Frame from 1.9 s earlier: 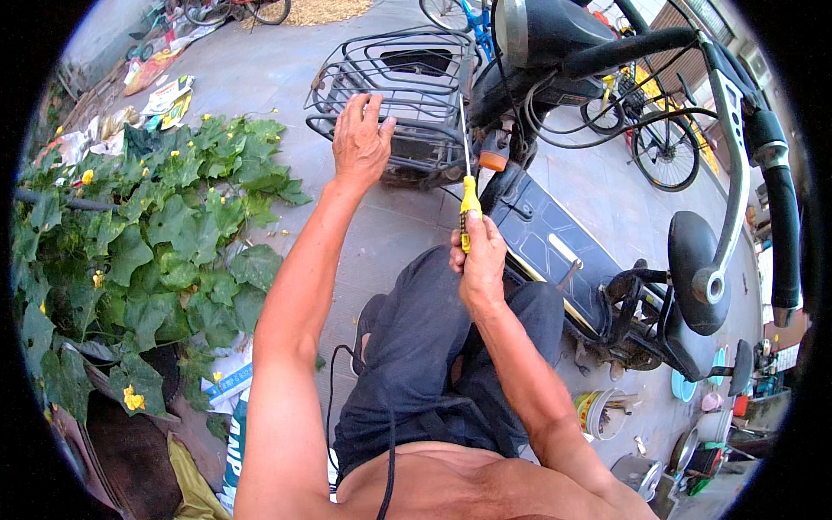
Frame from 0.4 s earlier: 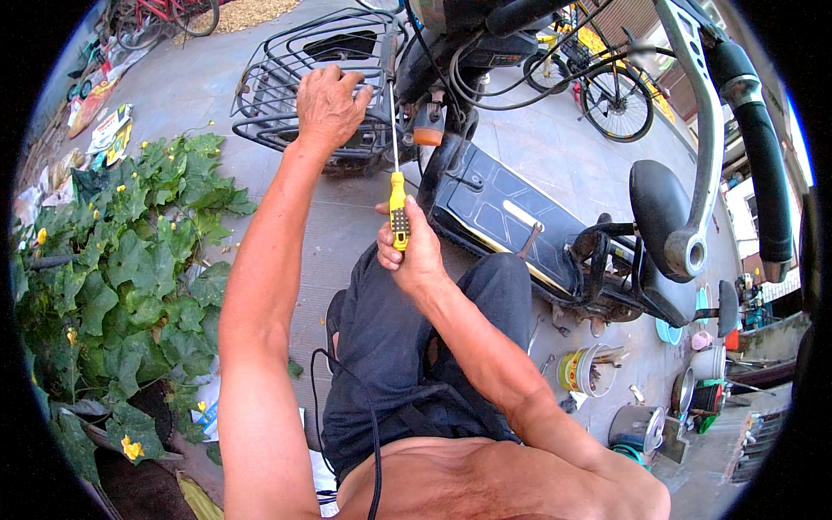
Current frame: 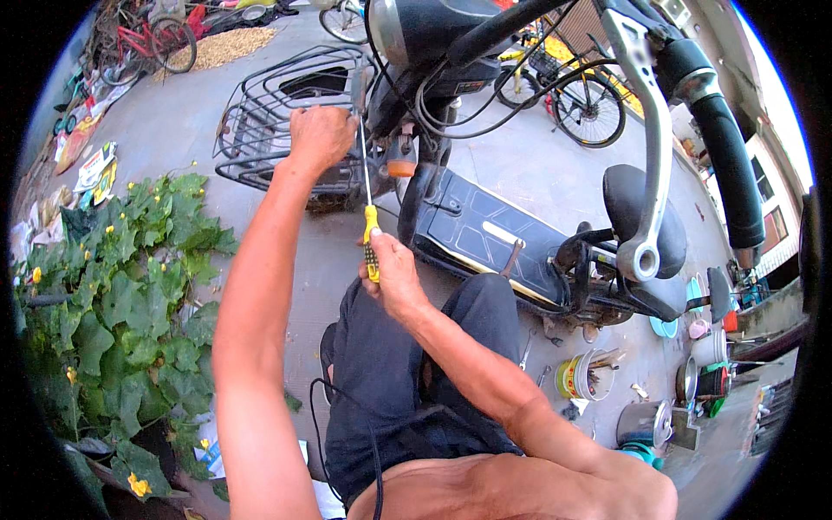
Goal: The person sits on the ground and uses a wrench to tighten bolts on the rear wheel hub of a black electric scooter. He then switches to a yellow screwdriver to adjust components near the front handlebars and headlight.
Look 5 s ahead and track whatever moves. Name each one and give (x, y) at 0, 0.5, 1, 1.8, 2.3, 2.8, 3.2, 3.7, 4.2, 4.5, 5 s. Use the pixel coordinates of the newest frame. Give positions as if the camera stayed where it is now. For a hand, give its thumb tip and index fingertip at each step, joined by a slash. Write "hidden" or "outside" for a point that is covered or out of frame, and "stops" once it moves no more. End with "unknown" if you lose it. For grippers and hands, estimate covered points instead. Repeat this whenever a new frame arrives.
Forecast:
yellow-handled screwdriver: (370, 217) (377, 217) (391, 219) (404, 236) (428, 226) (395, 221) (384, 222) (378, 213) (413, 218) (389, 213) (380, 218)
left hand: (355, 121)/(341, 126) (362, 116)/(343, 127) (348, 120)/(342, 120) (299, 130)/(290, 112) (305, 138)/(292, 119) (304, 135)/(297, 114) (319, 128)/(312, 111) (358, 116)/(347, 110) (396, 148)/(393, 149) (338, 106)/(331, 105) (346, 106)/(340, 101)
right hand: (378, 232)/(361, 246) (379, 228)/(371, 246) (394, 226)/(383, 244) (411, 243)/(402, 258) (433, 252)/(435, 240) (396, 239)/(391, 241) (385, 240)/(380, 243) (384, 228)/(374, 237) (416, 234)/(404, 241) (395, 229)/(384, 236) (390, 225)/(372, 238)

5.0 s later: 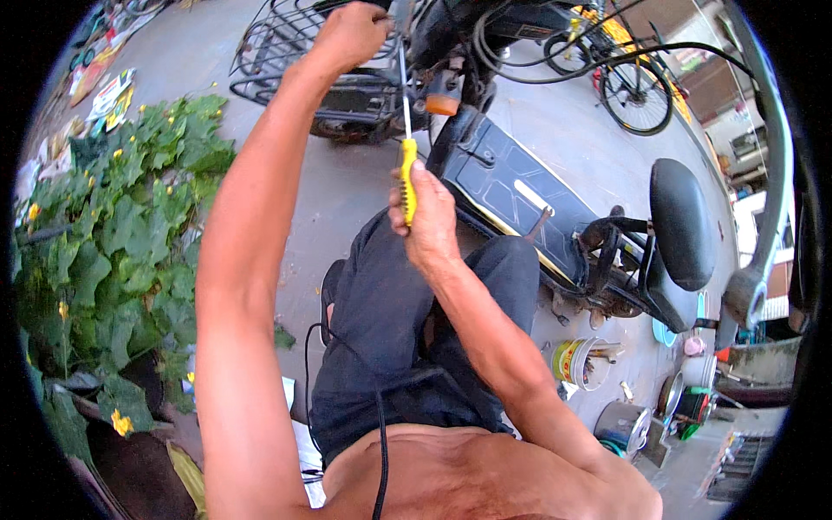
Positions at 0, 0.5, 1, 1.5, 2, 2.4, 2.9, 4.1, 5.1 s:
left hand: (384, 26)/(378, 22) (349, 33)/(347, 23) (305, 59)/(298, 49) (398, 28)/(381, 31) (399, 25)/(377, 31) (404, 22)/(378, 33) (397, 31)/(378, 41) (398, 38)/(376, 37) (406, 36)/(380, 39)
right hand: (419, 162)/(395, 174) (420, 160)/(389, 173) (427, 154)/(405, 166) (417, 150)/(391, 165) (406, 150)/(383, 166) (409, 147)/(386, 162) (409, 157)/(390, 175) stops

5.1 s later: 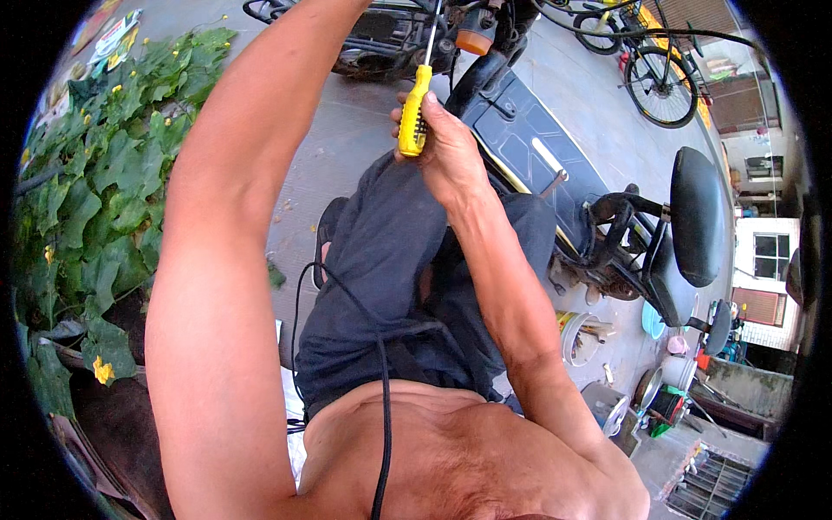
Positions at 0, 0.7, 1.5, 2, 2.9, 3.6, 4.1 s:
yellow-handled screwdriver: (422, 78) (446, 68) (439, 76) (440, 81) (425, 71) (423, 67) (417, 84)
right hand: (433, 95)/(403, 100) (447, 81)/(421, 97) (447, 94)/(426, 95) (451, 98)/(432, 97) (421, 85)/(406, 90) (402, 83)/(405, 94) (407, 92)/(397, 106)

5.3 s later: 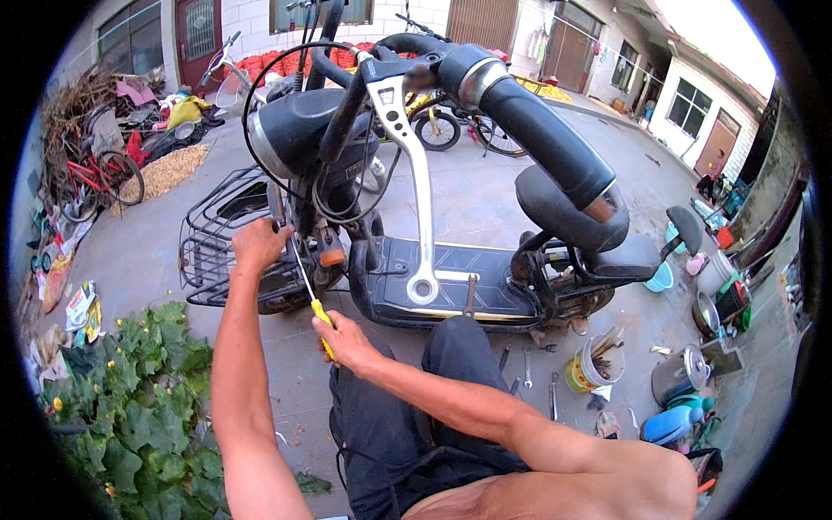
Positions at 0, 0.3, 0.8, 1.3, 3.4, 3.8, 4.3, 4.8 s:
yellow-handled screwdriver: (317, 307) (330, 311) (400, 342) (411, 358) stops
black electric scooter's handlebar: (397, 65) (397, 65) (384, 56) (401, 53) (469, 43) (471, 46) (463, 40) (407, 40)
left hand: (291, 229)/(273, 235) (285, 225)/(268, 216) (376, 116)/(380, 32) (379, 92)/(433, 41) (493, 41)/(480, 54) (511, 60)/(474, 74) (500, 61)/(469, 76) (423, 26)/(402, 37)
right hand: (315, 318)/(316, 328) (331, 323)/(334, 327) (402, 358)/(403, 354) (414, 373)/(415, 365) (413, 376)/(413, 374) (416, 374)/(415, 372) (414, 376)/(413, 373) (409, 376)/(410, 371)

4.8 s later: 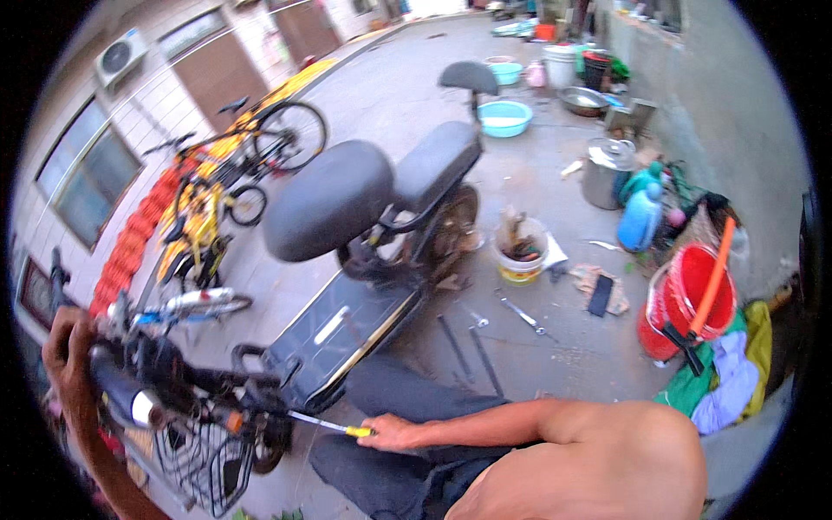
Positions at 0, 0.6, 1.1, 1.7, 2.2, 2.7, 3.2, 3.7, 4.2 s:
left hand: (79, 320)/(84, 334) (76, 302)/(80, 328) (77, 312)/(87, 324) (76, 309)/(94, 315) (78, 296)/(102, 297) unknown

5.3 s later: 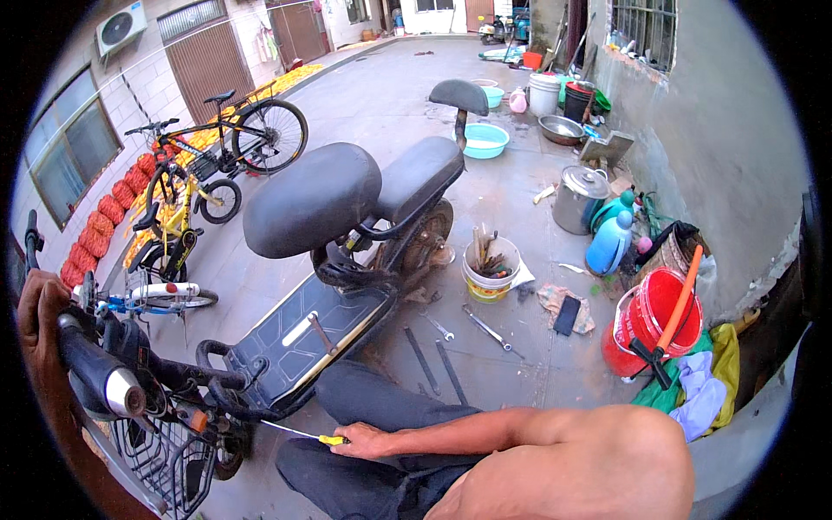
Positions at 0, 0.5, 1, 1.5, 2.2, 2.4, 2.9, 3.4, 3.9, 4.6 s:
black electric scooter's handlebar: (58, 315) (48, 325) (53, 306) (51, 315) (51, 313) (50, 317) (51, 305) (54, 297) (53, 311) (56, 306)
left hand: (49, 274)/(58, 287) (45, 280)/(51, 286) (48, 265)/(56, 295) (58, 284)/(79, 293) (71, 276)/(86, 287) (52, 282)/(73, 289) (47, 254)/(59, 285) (47, 251)/(54, 274) (59, 277)/(73, 283) (64, 272)/(74, 281)

